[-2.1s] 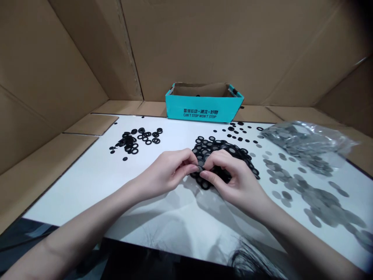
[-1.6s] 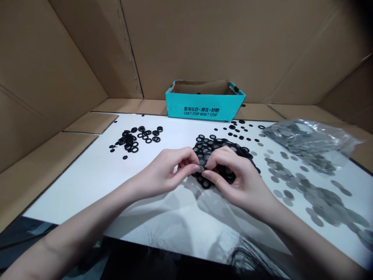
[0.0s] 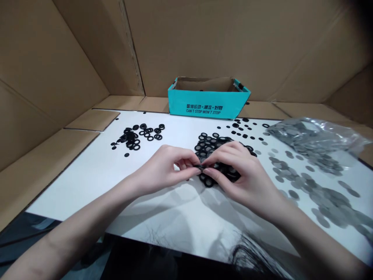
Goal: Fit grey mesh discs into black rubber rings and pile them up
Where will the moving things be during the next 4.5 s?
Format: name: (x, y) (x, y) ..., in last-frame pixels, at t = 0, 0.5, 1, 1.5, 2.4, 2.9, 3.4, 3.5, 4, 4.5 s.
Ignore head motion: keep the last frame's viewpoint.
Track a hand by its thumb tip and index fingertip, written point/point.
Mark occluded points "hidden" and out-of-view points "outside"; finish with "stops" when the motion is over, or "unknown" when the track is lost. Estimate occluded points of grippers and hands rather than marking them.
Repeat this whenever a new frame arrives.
grey mesh disc: (202, 168) (203, 164) (202, 162) (199, 167) (205, 162) (204, 163) (206, 169) (206, 170) (205, 171) (203, 176)
left hand: (198, 170)/(199, 172) (202, 169)/(199, 171) (202, 167)/(200, 170) (195, 171)/(194, 173) (202, 166)/(202, 169) (203, 167)/(203, 167) (216, 185)/(211, 168) (215, 184)/(210, 169) (213, 184)/(211, 165) (192, 169)/(220, 180)
right hand: (207, 167)/(208, 173) (211, 165)/(219, 178) (209, 164)/(212, 171) (206, 168)/(213, 178) (209, 166)/(216, 176) (211, 165)/(216, 176) (209, 165)/(211, 179) (211, 163)/(210, 179) (203, 171)/(204, 178) (198, 173)/(206, 181)

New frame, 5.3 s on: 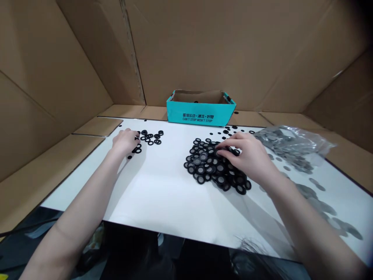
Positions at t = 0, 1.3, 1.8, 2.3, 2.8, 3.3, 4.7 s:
black rubber ring: hidden (139, 129) (148, 129) (184, 148) (195, 158) (196, 165) (196, 166)
grey mesh disc: hidden hidden (289, 169) (209, 152) (199, 158) (197, 164) (196, 166)
left hand: (139, 139)/(139, 138) (139, 128)/(141, 128) (148, 129)/(150, 130) (184, 148)/(181, 149) (199, 162)/(192, 161) (198, 165)/(194, 165) (195, 165)/(191, 170)
right hand: (218, 150)/(216, 151) (280, 172)/(282, 175) (287, 170)/(292, 175) (210, 150)/(215, 155) (201, 158)/(200, 161) (197, 163)/(200, 172) (196, 168)/(206, 175)

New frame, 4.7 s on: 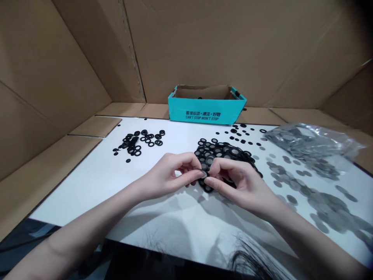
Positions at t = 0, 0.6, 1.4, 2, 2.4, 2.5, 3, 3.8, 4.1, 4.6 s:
black rubber ring: (203, 175) (201, 178) (200, 175) (198, 181) (203, 173) (203, 173) (201, 174) (202, 170) (203, 174) (206, 172)
grey mesh disc: (204, 174) (202, 177) (201, 174) (199, 180) (205, 173) (204, 173) (202, 173) (203, 170) (203, 173) (207, 172)
left hand: (202, 174)/(197, 179) (198, 180)/(198, 182) (198, 177)/(198, 179) (196, 187)/(195, 186) (205, 177)/(202, 180) (206, 178)/(201, 180) (199, 177)/(198, 179) (201, 173)/(199, 175) (200, 177)/(199, 179) (208, 182)/(206, 169)
right hand: (204, 177)/(215, 185) (205, 176)/(207, 179) (206, 174)/(209, 183) (204, 181)/(211, 190) (207, 176)/(218, 186) (208, 175)/(220, 187) (207, 175)/(211, 183) (208, 174)/(212, 180) (210, 174)/(214, 185) (206, 171)/(214, 184)

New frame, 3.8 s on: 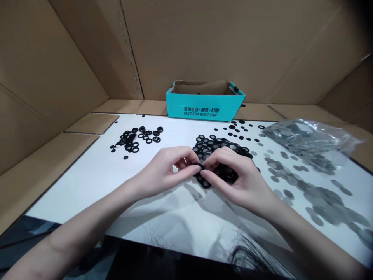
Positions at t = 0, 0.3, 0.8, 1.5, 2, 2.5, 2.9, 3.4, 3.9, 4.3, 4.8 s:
black rubber ring: (199, 166) (200, 170) (203, 168) (204, 173) (204, 172) (205, 166) (203, 173) (206, 167) stops
grey mesh disc: (200, 166) (201, 169) (204, 168) (204, 173) (204, 172) (205, 167) (203, 173) (206, 167) stops
left hand: (198, 169)/(196, 171) (198, 172)/(196, 175) (205, 178)/(203, 165) (209, 183)/(208, 168) (208, 178)/(208, 167) (204, 171)/(197, 175) (196, 168)/(191, 178) (202, 172)/(193, 179) (199, 167)/(195, 172) (201, 168)/(200, 172) (200, 168)/(194, 177)
right hand: (206, 169)/(209, 176) (207, 170)/(211, 180) (203, 166)/(211, 179) (201, 173)/(204, 180) (200, 171)/(203, 179) (201, 168)/(205, 173) (203, 176)/(207, 182) (203, 169)/(207, 172) (204, 169)/(206, 172) stops

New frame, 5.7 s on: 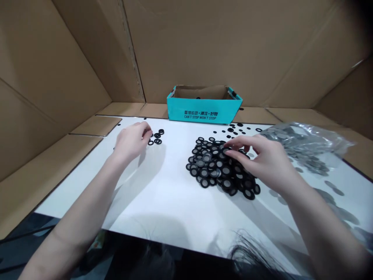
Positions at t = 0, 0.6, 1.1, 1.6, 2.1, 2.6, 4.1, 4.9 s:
black rubber ring: hidden hidden (136, 134) (134, 132) (144, 128) (149, 129) (189, 161) (199, 167)
grey mesh disc: hidden hidden hidden hidden hidden (289, 172) (193, 162) (200, 166)
left hand: (149, 133)/(149, 135) (136, 141)/(136, 137) (136, 140)/(135, 137) (136, 132)/(136, 131) (146, 128)/(143, 131) (151, 130)/(147, 133) (194, 170)/(187, 163) (199, 167)/(194, 170)
right hand: (227, 151)/(224, 151) (277, 149)/(270, 154) (296, 186)/(295, 185) (302, 181)/(301, 181) (298, 173)/(304, 181) (290, 172)/(293, 175) (196, 160)/(199, 165) (200, 168)/(204, 175)

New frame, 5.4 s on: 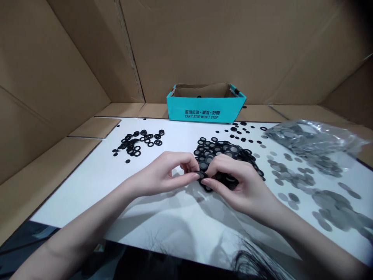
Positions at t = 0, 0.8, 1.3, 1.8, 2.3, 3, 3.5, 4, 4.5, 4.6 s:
black rubber ring: (199, 177) (201, 177) (199, 176) (204, 169) (201, 172) (202, 170) stops
grey mesh disc: (200, 175) (202, 177) (200, 176) (205, 168) (201, 171) (204, 169) stops
right hand: (205, 176)/(213, 187) (204, 177)/(213, 187) (203, 177)/(211, 187) (209, 170)/(212, 179) (209, 172)/(212, 182) (209, 170)/(214, 181) (210, 169)/(215, 181) (209, 170)/(213, 180) (208, 171)/(214, 181) (209, 170)/(216, 180)

